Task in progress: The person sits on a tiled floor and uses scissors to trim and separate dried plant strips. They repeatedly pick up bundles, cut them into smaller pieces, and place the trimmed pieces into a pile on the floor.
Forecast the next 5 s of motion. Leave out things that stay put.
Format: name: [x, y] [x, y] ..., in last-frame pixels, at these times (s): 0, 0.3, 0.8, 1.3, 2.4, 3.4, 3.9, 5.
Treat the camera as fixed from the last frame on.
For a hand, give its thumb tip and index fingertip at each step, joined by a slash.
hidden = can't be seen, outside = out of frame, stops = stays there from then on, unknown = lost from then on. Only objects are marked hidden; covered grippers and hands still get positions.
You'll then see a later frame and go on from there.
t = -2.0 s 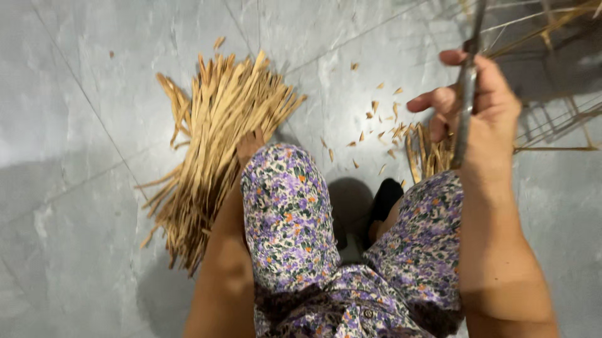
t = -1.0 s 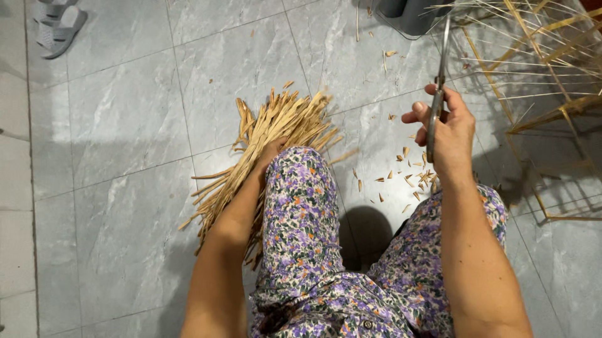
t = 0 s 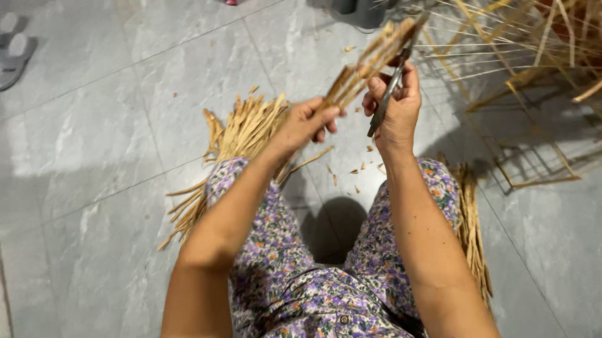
large metal scissors: [399, 68] [412, 76] [392, 89] [375, 103] [386, 100] [400, 98] [389, 100] [357, 116]
small bunch of thin dried plant strips: [337, 99] [346, 119] [338, 123] [328, 126] [328, 128] [340, 138] [330, 138] [324, 134]
left hand: [335, 110]/[342, 115] [342, 118]/[353, 120] [346, 120]/[353, 116] [337, 125]/[340, 123] [339, 127]/[344, 125] [342, 128]/[356, 128] [352, 134]/[348, 130] [342, 131]/[343, 126]
right hand: [373, 79]/[388, 64] [367, 91]/[385, 71] [356, 107]/[371, 92] [345, 126]/[363, 94] [359, 114]/[363, 112] [358, 114]/[379, 97] [351, 119]/[371, 98] [334, 142]/[352, 112]

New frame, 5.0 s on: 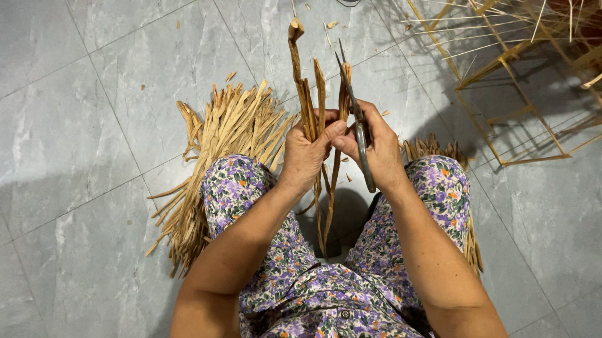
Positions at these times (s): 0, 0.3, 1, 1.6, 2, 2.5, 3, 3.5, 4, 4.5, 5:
large metal scissors: [356, 108] [357, 111] [350, 115] [374, 106] [388, 103] [399, 86] [365, 105] [355, 114] [352, 114] [350, 119] [383, 107]
small bunch of thin dried plant strips: [320, 130] [319, 131] [313, 135] [313, 137] [336, 134] [341, 132] [322, 133] stops
left hand: [340, 125]/[339, 119] [341, 125]/[339, 122] [331, 130]/[327, 127] [328, 129]/[330, 133] [346, 136]/[347, 129] [342, 125]/[352, 127] [338, 119]/[338, 116] [336, 123]/[337, 121] [337, 125]/[336, 125] [336, 124]/[334, 125] [333, 122]/[333, 124]
right hand: [331, 139]/[348, 103] [334, 133]/[343, 119] [329, 138]/[340, 115] [342, 124]/[356, 102] [349, 118]/[370, 92] [361, 107]/[377, 85] [335, 128]/[350, 102] [333, 140]/[345, 113] [335, 140]/[343, 117] [333, 142]/[339, 128] [345, 127]/[361, 105]

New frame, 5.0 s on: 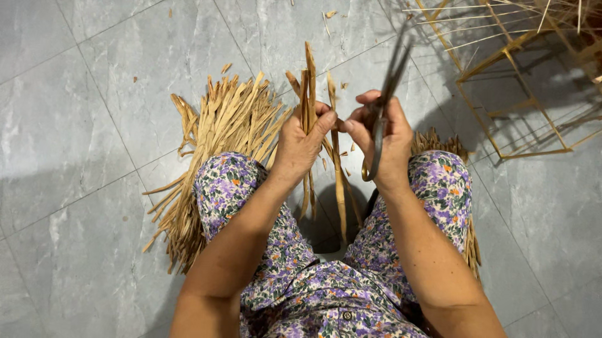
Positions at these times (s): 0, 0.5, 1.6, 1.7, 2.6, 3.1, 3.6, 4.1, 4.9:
large metal scissors: [384, 99] [379, 93] [390, 82] [391, 82] [388, 92] [348, 113] [348, 114] [347, 115] [402, 91]
small bunch of thin dried plant strips: [315, 127] [328, 123] [333, 133] [333, 132] [318, 134] [312, 137] [314, 139] [314, 138] [324, 136]
left hand: [332, 115]/[331, 117] [335, 126]/[327, 103] [333, 112]/[349, 113] [331, 114]/[347, 117] [347, 120]/[338, 110] [327, 117]/[324, 106] [327, 114]/[323, 107] [329, 116]/[323, 114] [342, 127]/[344, 119]
right hand: [344, 120]/[360, 97] [335, 115]/[358, 90] [346, 111]/[365, 83] [344, 111]/[365, 83] [346, 113]/[367, 89] [322, 146]/[347, 109] [319, 141]/[345, 105] [321, 137]/[339, 114] [364, 101]/[385, 78]

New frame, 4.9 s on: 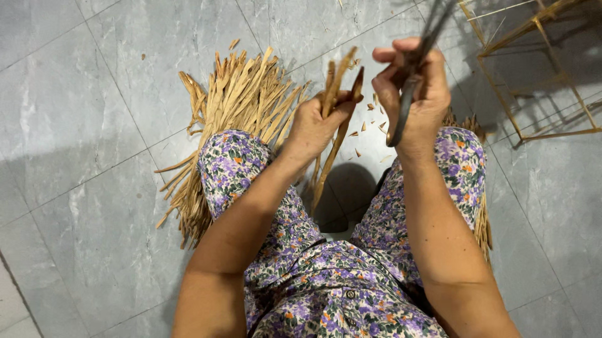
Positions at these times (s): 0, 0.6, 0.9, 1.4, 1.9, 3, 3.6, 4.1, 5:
large metal scissors: [416, 61] [397, 68] [378, 76] [330, 76] [549, 97] [501, 121] [362, 67] [362, 61] outside
small bunch of thin dried plant strips: [332, 113] [339, 113] [318, 90] [318, 86] [504, 78] [522, 133] hidden hidden hidden
small bunch of wide dried plant strips: hidden hidden hidden hidden hidden hidden hidden [268, 120] [354, 65]
left hand: [351, 104]/[354, 95] [356, 104]/[360, 93] [328, 66]/[338, 72] [317, 66]/[339, 48] [308, 65]/[315, 48] unknown
right hand: [375, 74]/[398, 47] [366, 79]/[388, 55] [354, 90]/[370, 64] [327, 93]/[340, 73] [543, 90]/[577, 75] [500, 140]/[516, 131] [360, 91]/[360, 63] [347, 87]/[357, 62] [375, 14]/outside

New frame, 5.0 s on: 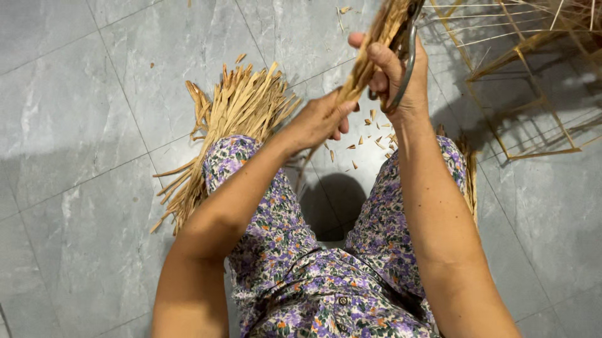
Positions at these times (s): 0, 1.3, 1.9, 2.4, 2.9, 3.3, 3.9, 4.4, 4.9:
large metal scissors: [410, 23] [427, 77] [423, 61] [397, 73] [424, 71] [384, 76] [350, 93] [351, 95] [374, 81]
small bunch of wide dried plant strips: [356, 84] [353, 54] [342, 96] [322, 108] [340, 120] [317, 111] [314, 113] [315, 112] [319, 115]
left hand: [353, 104]/[358, 102] [361, 58]/[363, 51] [355, 97]/[353, 95] [339, 94]/[345, 88] [353, 111]/[360, 118] [328, 88]/[327, 89] [326, 83]/[325, 85] [327, 84]/[326, 85] [337, 91]/[337, 92]
right hand: [376, 43]/[379, 28] [413, 59]/[410, 54] [373, 82]/[402, 51] [359, 99]/[382, 61] [375, 93]/[393, 62] [344, 104]/[371, 68] [322, 128]/[346, 86] [326, 120]/[343, 102] [341, 102]/[354, 93]

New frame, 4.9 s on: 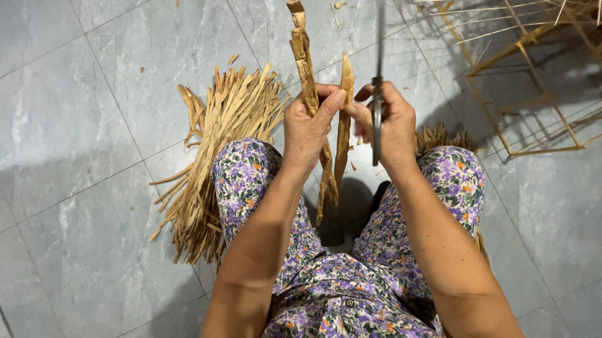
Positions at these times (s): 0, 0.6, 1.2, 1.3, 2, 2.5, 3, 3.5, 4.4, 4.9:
large metal scissors: [378, 84] [414, 79] [420, 65] [421, 64] [397, 75] [361, 97] [359, 94] [359, 93] [398, 80] [410, 71]
small bunch of wide dried plant strips: [323, 120] [332, 116] [356, 122] [355, 122] [340, 123] [322, 120] [331, 120] [330, 119] [345, 114] [345, 124]
left hand: [340, 96]/[340, 96] [346, 98]/[350, 101] [370, 118]/[368, 112] [361, 111]/[369, 107] [349, 104]/[356, 112] [325, 92]/[336, 107] [334, 96]/[343, 110] [333, 95]/[341, 110] [352, 109]/[347, 101] [354, 109]/[357, 100]
right hand: [344, 108]/[358, 96] [368, 90]/[390, 76] [372, 86]/[395, 67] [373, 87]/[394, 69] [359, 98]/[378, 76] [332, 125]/[350, 98] [333, 120]/[348, 109] [337, 115]/[346, 106] [353, 99]/[380, 76] [366, 94]/[385, 74]

